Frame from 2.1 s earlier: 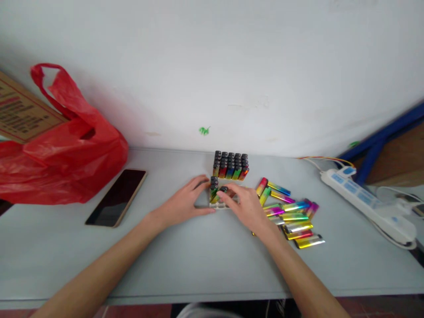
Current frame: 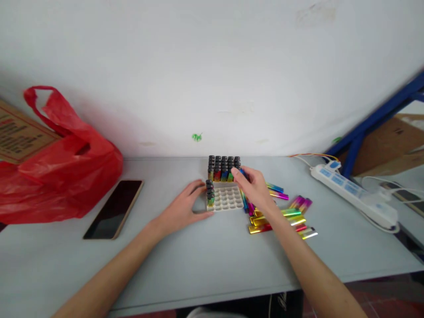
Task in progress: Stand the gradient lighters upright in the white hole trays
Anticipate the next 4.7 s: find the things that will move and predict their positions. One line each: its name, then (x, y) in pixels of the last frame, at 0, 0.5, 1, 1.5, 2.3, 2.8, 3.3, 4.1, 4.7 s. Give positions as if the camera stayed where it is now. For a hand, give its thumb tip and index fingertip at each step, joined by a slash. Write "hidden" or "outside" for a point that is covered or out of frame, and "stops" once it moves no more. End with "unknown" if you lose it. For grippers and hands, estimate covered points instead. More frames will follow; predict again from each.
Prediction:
white hole tray: (225, 198) (222, 198) (221, 200) (223, 203) (216, 197) (225, 196) (224, 191) (226, 194) (225, 200)
blue-gold gradient lighter: (242, 172) (237, 189) (227, 190) (220, 200) (214, 200) (212, 205) stops
magenta-gold gradient lighter: (303, 207) (303, 207) (303, 207) (303, 207) (303, 207) (303, 207) (305, 201) (272, 166) (240, 189)
left hand: (213, 213)/(210, 190) (213, 214)/(211, 189) (213, 213)/(211, 190) (214, 214)/(212, 189) (211, 209)/(209, 186) (221, 209)/(208, 185) (221, 206)/(208, 185) (221, 210)/(212, 189) (221, 214)/(211, 196)
right hand: (232, 168)/(238, 183) (225, 185)/(235, 198) (222, 191)/(223, 197) (215, 203)/(223, 208) (207, 207)/(217, 199) (309, 204)/(297, 194) (304, 210)/(296, 200) (274, 160)/(269, 166) (225, 185)/(240, 197)

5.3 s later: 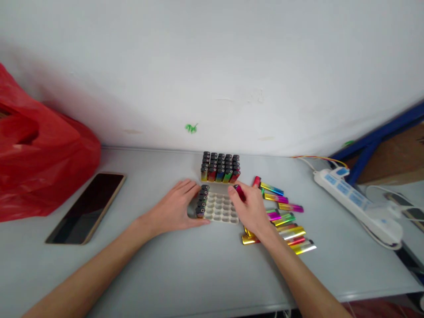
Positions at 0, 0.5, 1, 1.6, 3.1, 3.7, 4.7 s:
magenta-gold gradient lighter: (239, 192) (224, 195) (218, 192) (215, 192) stops
blue-gold gradient lighter: (272, 189) (272, 189) (272, 189) (272, 189) (247, 185) (243, 195) (227, 202)
right hand: (228, 186)/(234, 200) (222, 189)/(225, 201) (216, 193)/(216, 195) (213, 201)/(216, 197) (236, 182)/(240, 192) (231, 189)/(241, 203) (222, 199)/(231, 207)

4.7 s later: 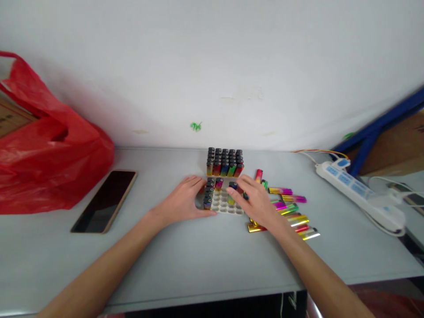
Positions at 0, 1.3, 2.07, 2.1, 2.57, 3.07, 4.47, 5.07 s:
blue-gold gradient lighter: (232, 193) (217, 187) (217, 187) (217, 187) (217, 187) (217, 187) hidden hidden
red-gold gradient lighter: (258, 176) (261, 172) (253, 182) (253, 183) (248, 184) (246, 182) (217, 193) (217, 193)
right hand: (227, 189)/(235, 197) (257, 174)/(256, 167) (249, 167)/(254, 190) (248, 168)/(254, 191) (244, 170)/(249, 194) (247, 172)/(237, 186) (255, 176)/(252, 171) (249, 199)/(250, 187)

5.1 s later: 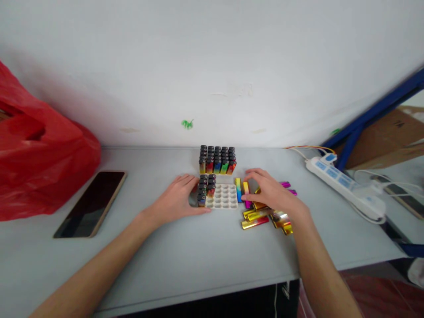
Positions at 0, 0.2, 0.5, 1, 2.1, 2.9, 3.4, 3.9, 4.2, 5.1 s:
magenta-gold gradient lighter: (246, 194) (247, 189) (252, 171) (242, 172) (240, 184) (225, 190) (217, 196) (211, 196) stops
magenta-gold gradient lighter: (286, 185) (286, 185) (286, 185) (286, 185) (286, 185) (286, 185) (286, 185) (286, 185) (292, 178) (303, 165)
left hand: (212, 212)/(199, 193) (212, 212)/(198, 194) (212, 212)/(199, 193) (212, 213)/(199, 193) (211, 212)/(199, 193) (212, 212)/(200, 192) (211, 212)/(200, 192) (209, 207)/(201, 188) stops
right hand: (242, 196)/(244, 185) (241, 189)/(244, 179) (246, 170)/(249, 167) (237, 174)/(235, 165) (228, 181)/(240, 193) (222, 188)/(226, 193) (211, 198)/(219, 201) (205, 200)/(215, 198) (262, 184)/(259, 181) (305, 166)/(305, 162)

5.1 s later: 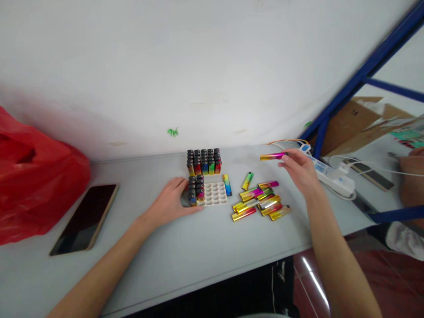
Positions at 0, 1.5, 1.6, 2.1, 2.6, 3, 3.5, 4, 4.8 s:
magenta-gold gradient lighter: (272, 156) (225, 180) (225, 180) (207, 191) (200, 198) (193, 199) stops
blue-gold gradient lighter: (227, 185) (227, 185) (227, 185) (227, 185) (227, 185) (227, 185) (227, 185) (231, 176) (226, 178)
right hand: (280, 158)/(281, 154) (219, 180)/(229, 189) (220, 180)/(229, 190) (210, 188)/(222, 196) (205, 201)/(209, 201) (214, 186)/(218, 191) (227, 181)/(227, 175) (232, 178)/(229, 173) (216, 177)/(228, 188)

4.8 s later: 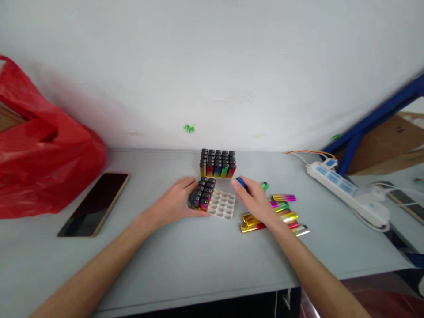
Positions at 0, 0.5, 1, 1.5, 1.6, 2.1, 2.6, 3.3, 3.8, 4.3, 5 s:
blue-gold gradient lighter: (242, 185) (245, 187) (244, 186) (230, 189) (227, 189) (227, 189) (222, 185) stops
green-gold gradient lighter: (264, 186) (264, 186) (264, 186) (264, 186) (264, 186) (264, 186) (260, 181) (254, 173) (245, 189) (246, 188) (233, 193)
right hand: (230, 181)/(241, 194) (232, 184)/(243, 198) (231, 182)/(240, 194) (226, 185)/(232, 196) (225, 186)/(229, 194) (224, 189)/(225, 192) (249, 176)/(249, 175) (247, 171)/(245, 179) (234, 186)/(245, 198) (234, 185)/(245, 199) (229, 186)/(239, 198)

